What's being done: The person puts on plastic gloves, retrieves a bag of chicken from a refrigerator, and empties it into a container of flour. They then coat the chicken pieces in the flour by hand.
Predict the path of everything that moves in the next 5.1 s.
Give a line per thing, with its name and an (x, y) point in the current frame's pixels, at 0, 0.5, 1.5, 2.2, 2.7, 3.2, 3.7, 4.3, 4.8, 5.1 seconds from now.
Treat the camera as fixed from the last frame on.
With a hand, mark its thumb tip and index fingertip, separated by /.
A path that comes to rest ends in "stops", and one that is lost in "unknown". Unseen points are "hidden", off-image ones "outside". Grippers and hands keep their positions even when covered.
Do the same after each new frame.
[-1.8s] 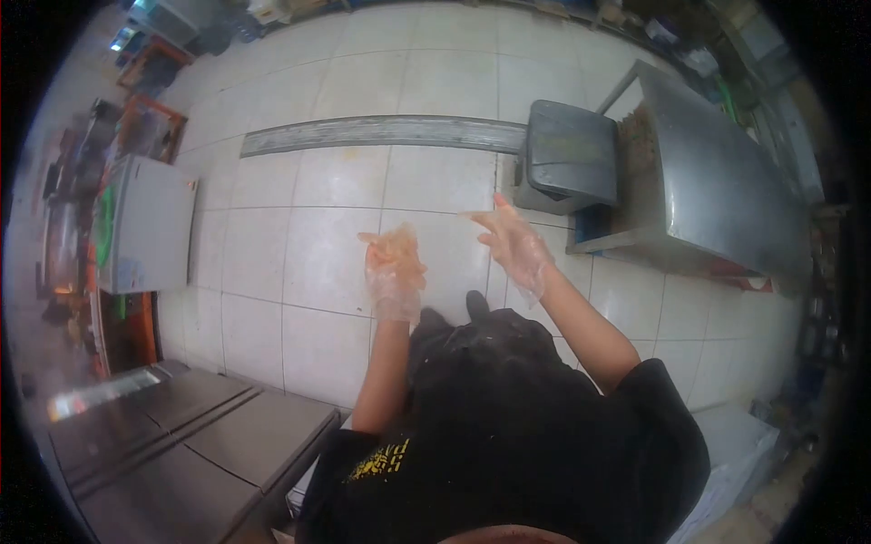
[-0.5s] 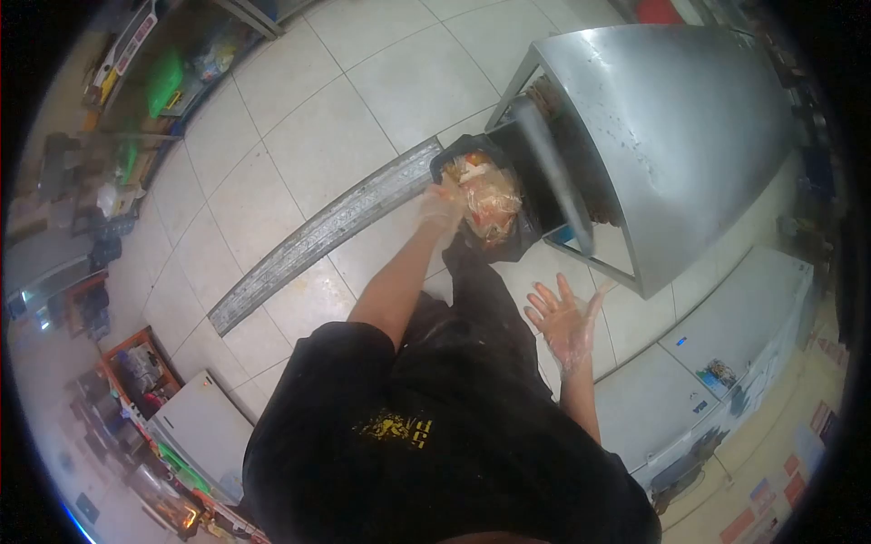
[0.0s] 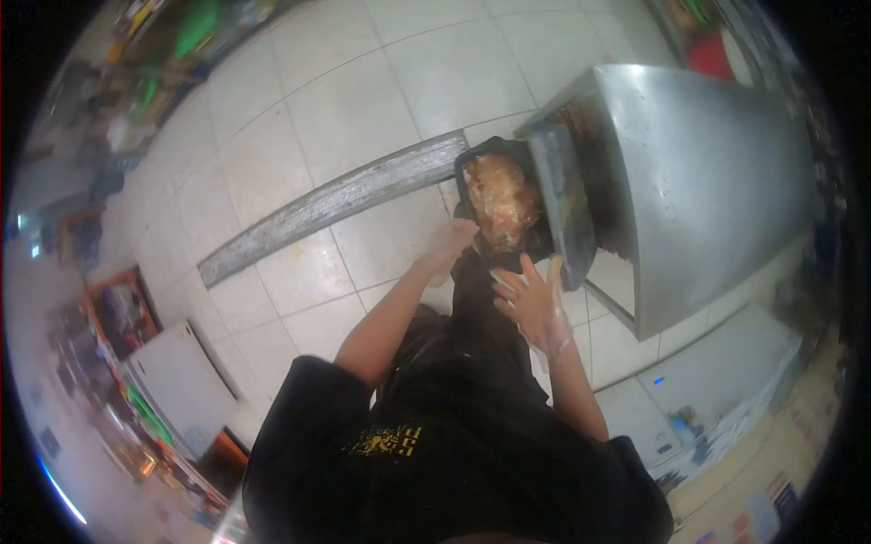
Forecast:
round metal bowl of pale liquid: hidden hidden outside outside outside outside (531, 543) stops
rectangular steel tray of orange flour: hidden hidden outside outside outside outside outside outside (460, 543) (471, 538)
left hand: (472, 228)/(471, 231) (360, 436)/(352, 426) (422, 543)/(423, 537) outside/(517, 541) outside/(516, 541) (533, 540)/(532, 533) (547, 539)/(547, 535) outside outside outside
right hand: (562, 264)/(516, 259) (325, 415)/(314, 390) outside/(390, 542) outside/(481, 542) (484, 543)/(480, 539) outside/(498, 543) outside/(514, 540) outside outside outside

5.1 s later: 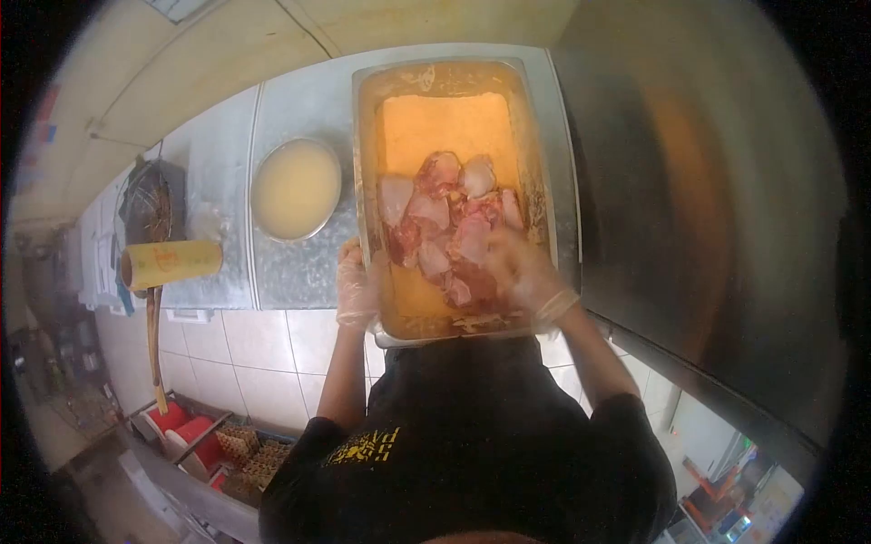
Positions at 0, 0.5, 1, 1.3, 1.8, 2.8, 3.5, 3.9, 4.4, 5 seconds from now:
pile of chicken pieces: (449, 224) (449, 224) (449, 224) (448, 243) (443, 254) (449, 265) (450, 235) (451, 231) (431, 209) (445, 158)
left hand: (381, 255)/(381, 249) (422, 158)/(400, 130) (423, 112)/(410, 113) (424, 160)/(423, 158) (425, 182)/(436, 161) (442, 261)/(424, 235) (436, 222)/(447, 250) (413, 259)/(407, 247) (383, 173)/(438, 181) (444, 82)/(427, 99)
right hand: (491, 262)/(489, 250) (465, 109)/(488, 93) (434, 91)/(447, 104) (451, 161)/(456, 165) (458, 182)/(477, 171) (467, 224)/(483, 213) (448, 238)/(458, 244) (486, 224)/(505, 241) (505, 189)/(467, 201) (449, 106)/(466, 97)

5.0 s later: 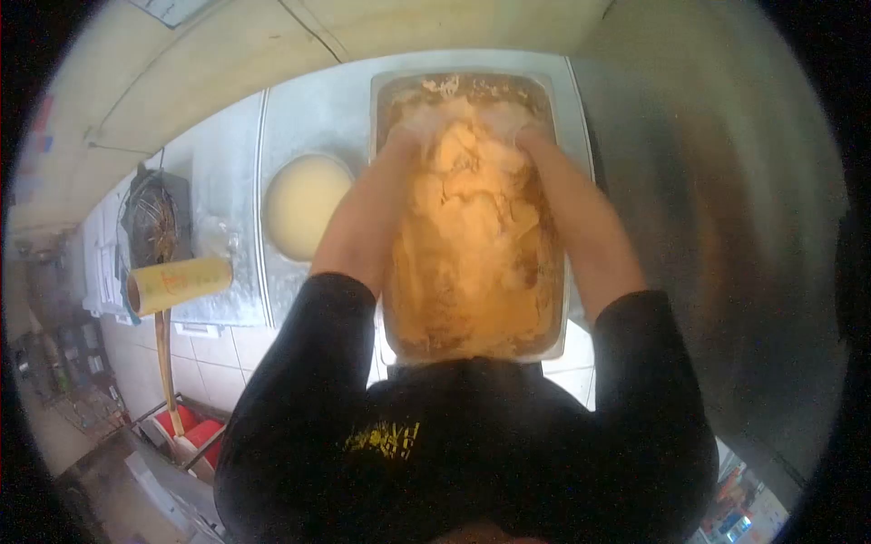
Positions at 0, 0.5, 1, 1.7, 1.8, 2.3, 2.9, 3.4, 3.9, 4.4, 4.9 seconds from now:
pile of chicken pieces: (470, 184) (472, 255) (472, 238) (471, 249) (469, 250) (473, 250) (471, 259) (466, 276) (465, 269) stops
left hand: (469, 100)/(447, 113) (458, 186)/(444, 199) (421, 171)/(466, 191) (440, 264)/(442, 247) (455, 289)/(457, 277) (456, 314)/(454, 306) (458, 249)/(451, 259) (484, 296)/(488, 274) (468, 277)/(469, 256) (439, 240)/(474, 249) (466, 281)/(462, 275)
right hand: (472, 123)/(488, 112) (459, 172)/(467, 176) (508, 161)/(489, 183) (492, 247)/(498, 254) (471, 289)/(480, 288) (473, 313)/(473, 305) (500, 253)/(498, 239) (544, 275)/(519, 256) (498, 304)/(498, 289) (513, 271)/(519, 253) (497, 274)/(496, 268)

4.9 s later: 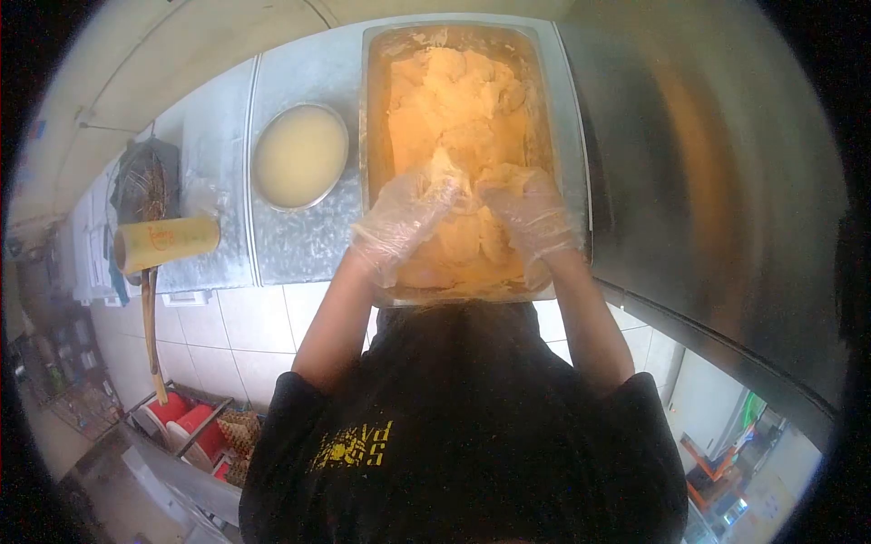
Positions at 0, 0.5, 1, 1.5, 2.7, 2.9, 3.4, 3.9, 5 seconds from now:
left hand: (456, 179)/(451, 186) (438, 153)/(448, 164) (420, 146)/(435, 152) (423, 142)/(426, 147) (450, 127)/(439, 128) (454, 173)/(450, 160) (446, 216)/(441, 217) (455, 231)/(454, 219) (445, 224)/(440, 204)
right hand: (487, 188)/(486, 186) (478, 182)/(494, 184) (494, 168)/(498, 166) (499, 139)/(495, 146) (447, 123)/(458, 125) (451, 183)/(467, 160) (458, 221)/(469, 206) (465, 226)/(468, 214) (476, 213)/(496, 204)

